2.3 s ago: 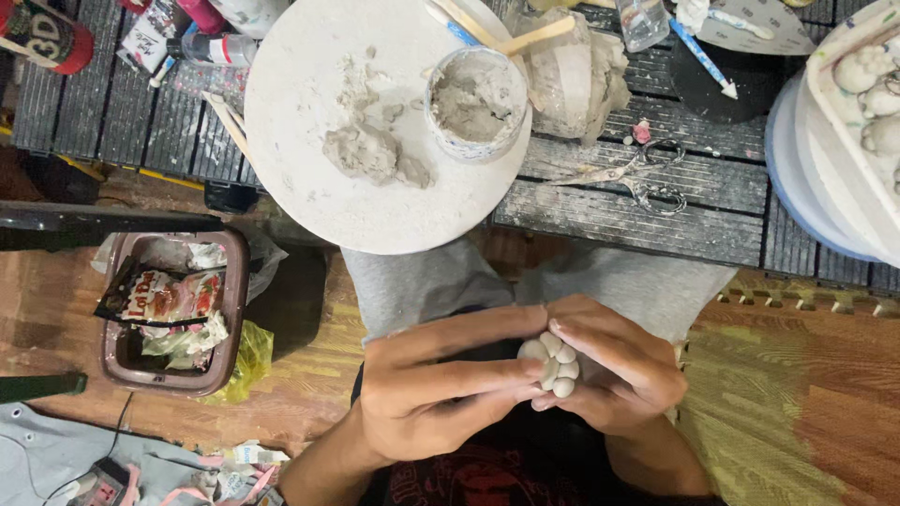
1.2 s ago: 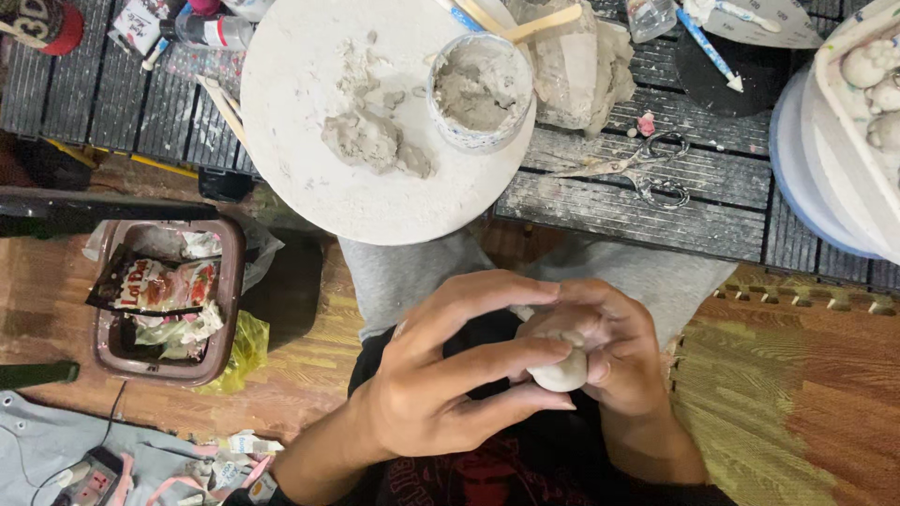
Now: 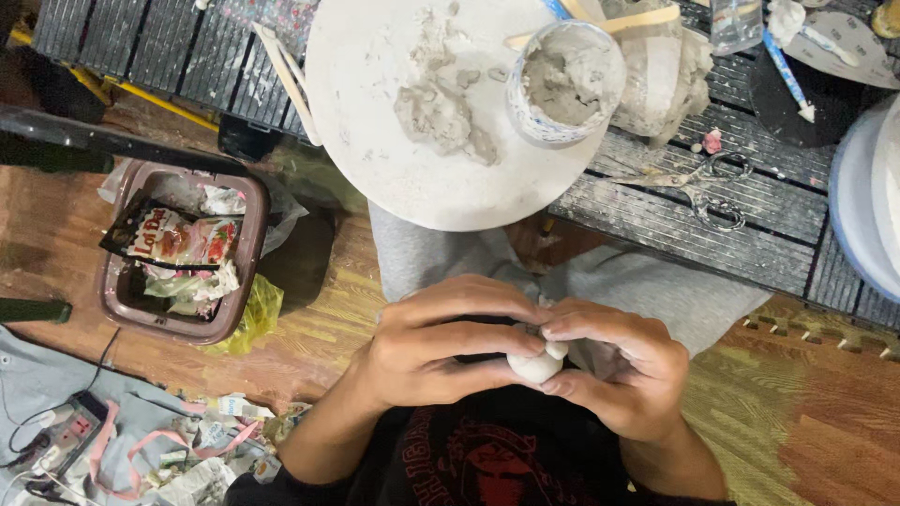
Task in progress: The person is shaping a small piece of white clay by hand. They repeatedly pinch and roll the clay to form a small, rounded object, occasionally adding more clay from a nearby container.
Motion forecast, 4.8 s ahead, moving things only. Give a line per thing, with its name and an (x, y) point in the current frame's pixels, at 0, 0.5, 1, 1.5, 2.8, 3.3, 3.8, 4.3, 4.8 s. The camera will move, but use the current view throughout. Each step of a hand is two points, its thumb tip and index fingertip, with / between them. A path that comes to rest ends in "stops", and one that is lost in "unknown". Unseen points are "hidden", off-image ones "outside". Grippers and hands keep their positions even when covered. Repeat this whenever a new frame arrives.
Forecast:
small white clay figurine: (536, 357) (545, 382) (539, 347) (451, 293) (493, 327) (487, 335) (494, 320) (498, 319) (502, 310)
tiny clay ball: hidden hidden hidden hidden hidden (487, 155) (526, 173) (497, 176) (606, 200)
left hand: (527, 378)/(533, 341) (513, 407)/(534, 383) (520, 398)/(532, 324) (458, 319)/(450, 268) (504, 355)/(507, 312) (502, 366)/(500, 327) (505, 347)/(508, 308) (507, 345)/(513, 308) (511, 335)/(519, 297)
right hand: (548, 383)/(559, 320) (574, 397)/(552, 342) (563, 355)/(554, 303) (502, 195)/(515, 153) (485, 168)/(493, 148) (494, 160)/(500, 148) (531, 180)/(541, 156) (503, 190)/(501, 175) (596, 213)/(619, 181)

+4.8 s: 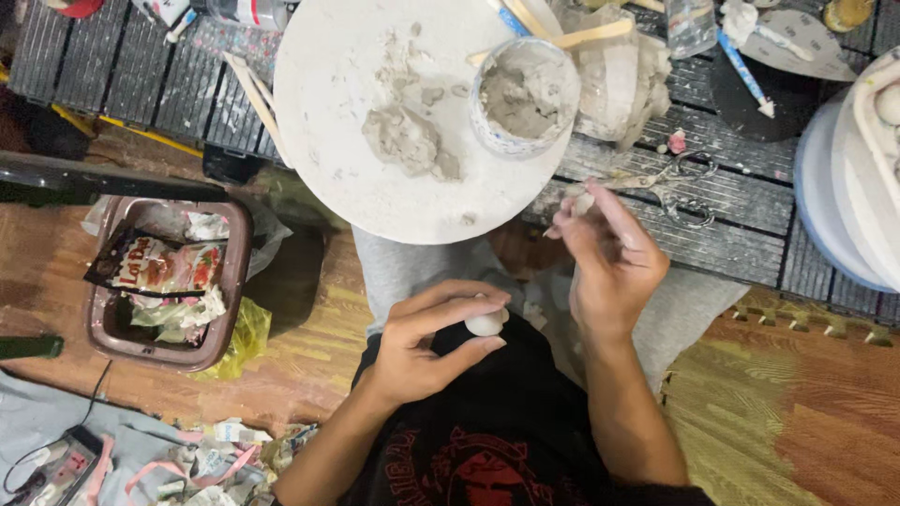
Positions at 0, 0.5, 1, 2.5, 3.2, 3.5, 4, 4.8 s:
small white clay figurine: (485, 319) (496, 321) (497, 322) (504, 319) (495, 318) (495, 317) (492, 315) (505, 298)
tiny clay ball: (581, 204) (570, 236) (586, 252) (576, 260) hidden hidden hidden (581, 276)
left hand: (496, 344)/(501, 305) (506, 348)/(511, 308) (507, 348)/(512, 308) (520, 348)/(523, 294) (502, 349)/(490, 309) (500, 349)/(489, 307) (498, 345)/(486, 303) (511, 328)/(504, 288)
right hand: (572, 218)/(592, 185) (580, 238)/(574, 223) (572, 261)/(590, 251) (572, 263)/(570, 231) (583, 291)/(585, 273) (584, 300)/(580, 289) (579, 323)/(588, 301) (578, 284)/(582, 265)

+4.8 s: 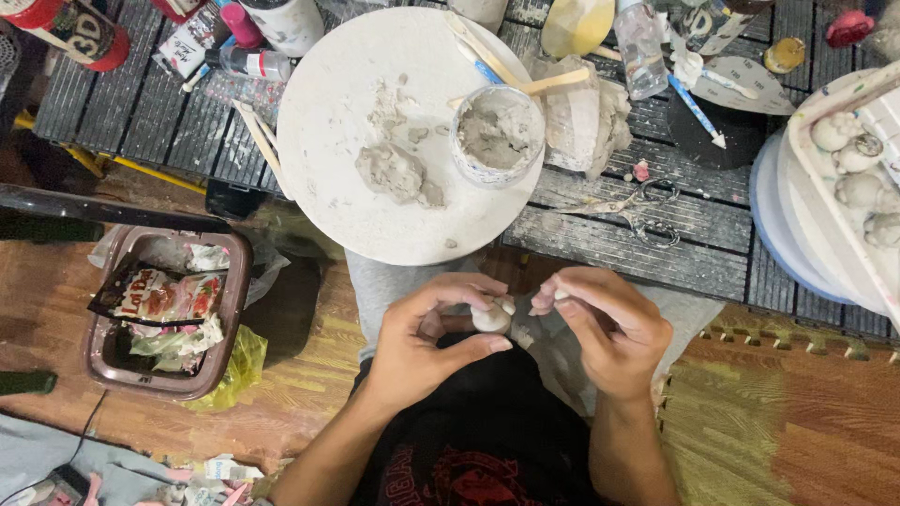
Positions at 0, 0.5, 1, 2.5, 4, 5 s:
small white clay figurine: (491, 315) (496, 303) (499, 300) (530, 282) (529, 310) (501, 301)
tiny clay ball: (561, 294) (548, 306) (539, 307) (553, 284) (555, 322) (508, 296)
left hand: (497, 344)/(489, 305) (499, 331)/(493, 294) (502, 327)/(498, 291) (520, 305)/(527, 254) (529, 343)/(533, 286) (500, 300)/(514, 287)
right hand: (559, 301)/(561, 283) (545, 311)/(549, 294) (532, 315)/(546, 293) (550, 302)/(564, 271) (548, 343)/(569, 298) (510, 305)/(520, 287)

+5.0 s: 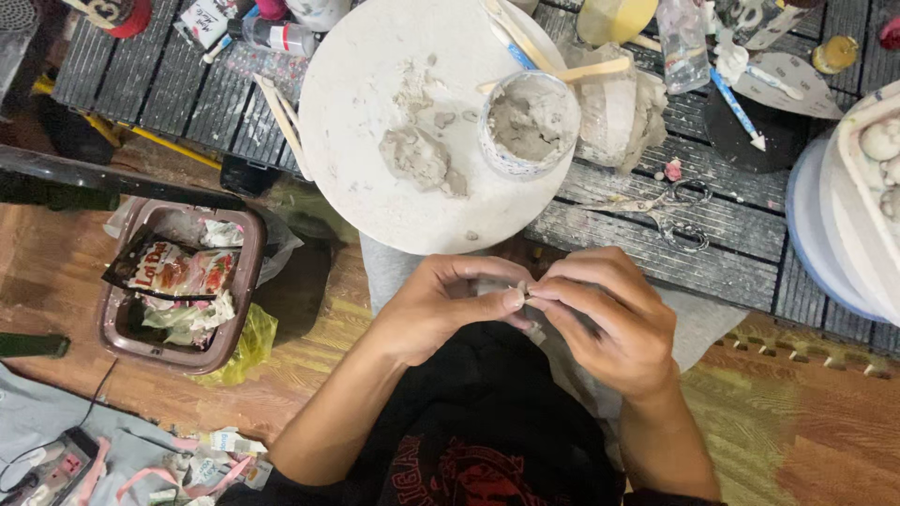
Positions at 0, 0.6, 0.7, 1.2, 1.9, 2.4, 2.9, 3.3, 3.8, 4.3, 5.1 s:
small white clay figurine: (517, 297) (469, 295) (466, 295) (471, 293) (495, 305) (485, 296) (492, 306) (504, 303) (516, 320) (518, 329) (521, 345)
tiny clay ball: (526, 292) hidden hidden hidden (502, 301) (558, 290) (567, 296) (575, 301) (566, 317) (547, 332) (539, 340)
left hand: (516, 295)/(531, 283) (463, 290)/(486, 283) (459, 289)/(484, 282) (459, 281)/(486, 281) (495, 309)/(506, 302) (503, 326)/(522, 280) (503, 333)/(527, 277) (514, 333)/(529, 264) (528, 348)/(531, 304) (527, 359)/(533, 304) (525, 372)/(517, 330)
right hand: (526, 302)/(539, 284) (486, 223)/(485, 200) (481, 229)/(482, 199) (508, 224)/(509, 194) (507, 324)/(502, 298) (557, 296)/(563, 273) (592, 286)/(588, 272) (580, 310)/(590, 296) (563, 333)/(580, 298) (536, 348)/(563, 323) (543, 356)/(571, 332)

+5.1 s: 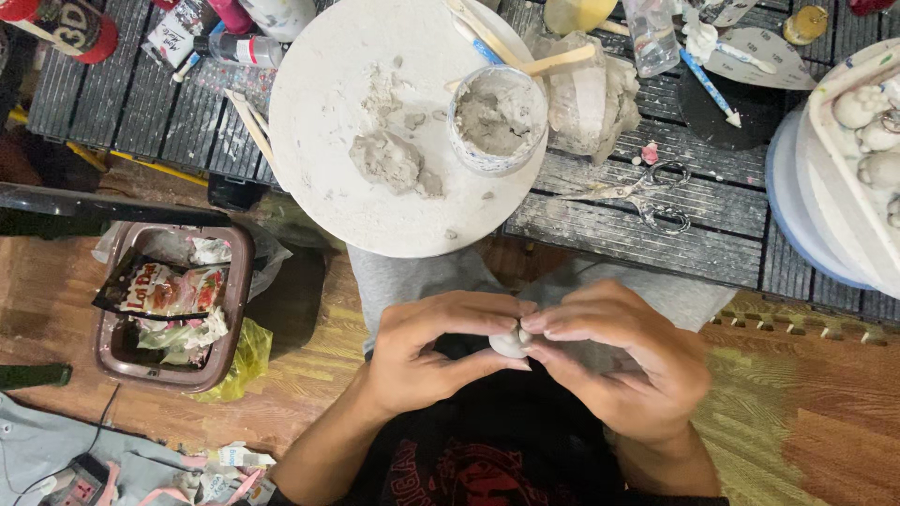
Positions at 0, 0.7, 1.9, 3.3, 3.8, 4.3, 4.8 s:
small white clay figurine: (508, 340) (505, 342) (511, 386) (526, 394) (510, 365) (506, 359) (498, 354)
left hand: (514, 367)/(503, 326) (511, 370)/(509, 311) (519, 424)/(506, 359) (532, 437)/(525, 401) (513, 396)/(497, 341) (507, 404)/(487, 341) (505, 398)/(489, 366)
right hand: (530, 350)/(555, 323) (532, 364)/(572, 285) (526, 414)/(534, 351) (530, 409)/(550, 390) (529, 379)/(540, 365) (518, 376)/(530, 350) (521, 407)/(534, 367)

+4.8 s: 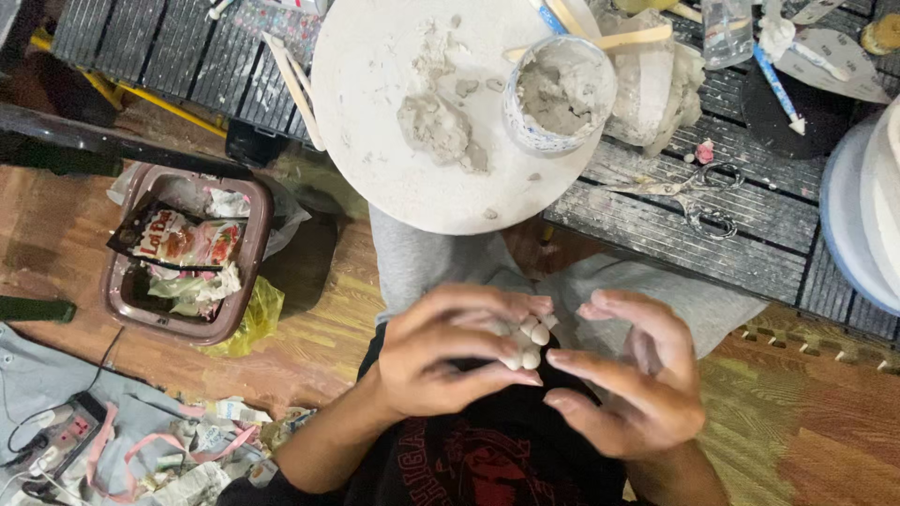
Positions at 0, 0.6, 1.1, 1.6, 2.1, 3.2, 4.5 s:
small white clay figurine: (525, 343) (522, 355) (473, 314) (446, 300) (455, 303) stops
gray clay crumb: (534, 177) (534, 177) (534, 177) (533, 180) (529, 172) (461, 162) hidden
left hand: (526, 387)/(516, 354) (524, 396)/(533, 373) (487, 353)/(478, 313) (463, 322)/(453, 292) (472, 328)/(462, 298) (475, 322)/(464, 289) (474, 321)/(466, 288)
right hand: (540, 398)/(559, 359) (521, 425)/(549, 369) (520, 250)/(535, 223) (540, 198)/(550, 184) (540, 186)/(549, 168) (467, 173)/(481, 159) (468, 181)/(490, 136)

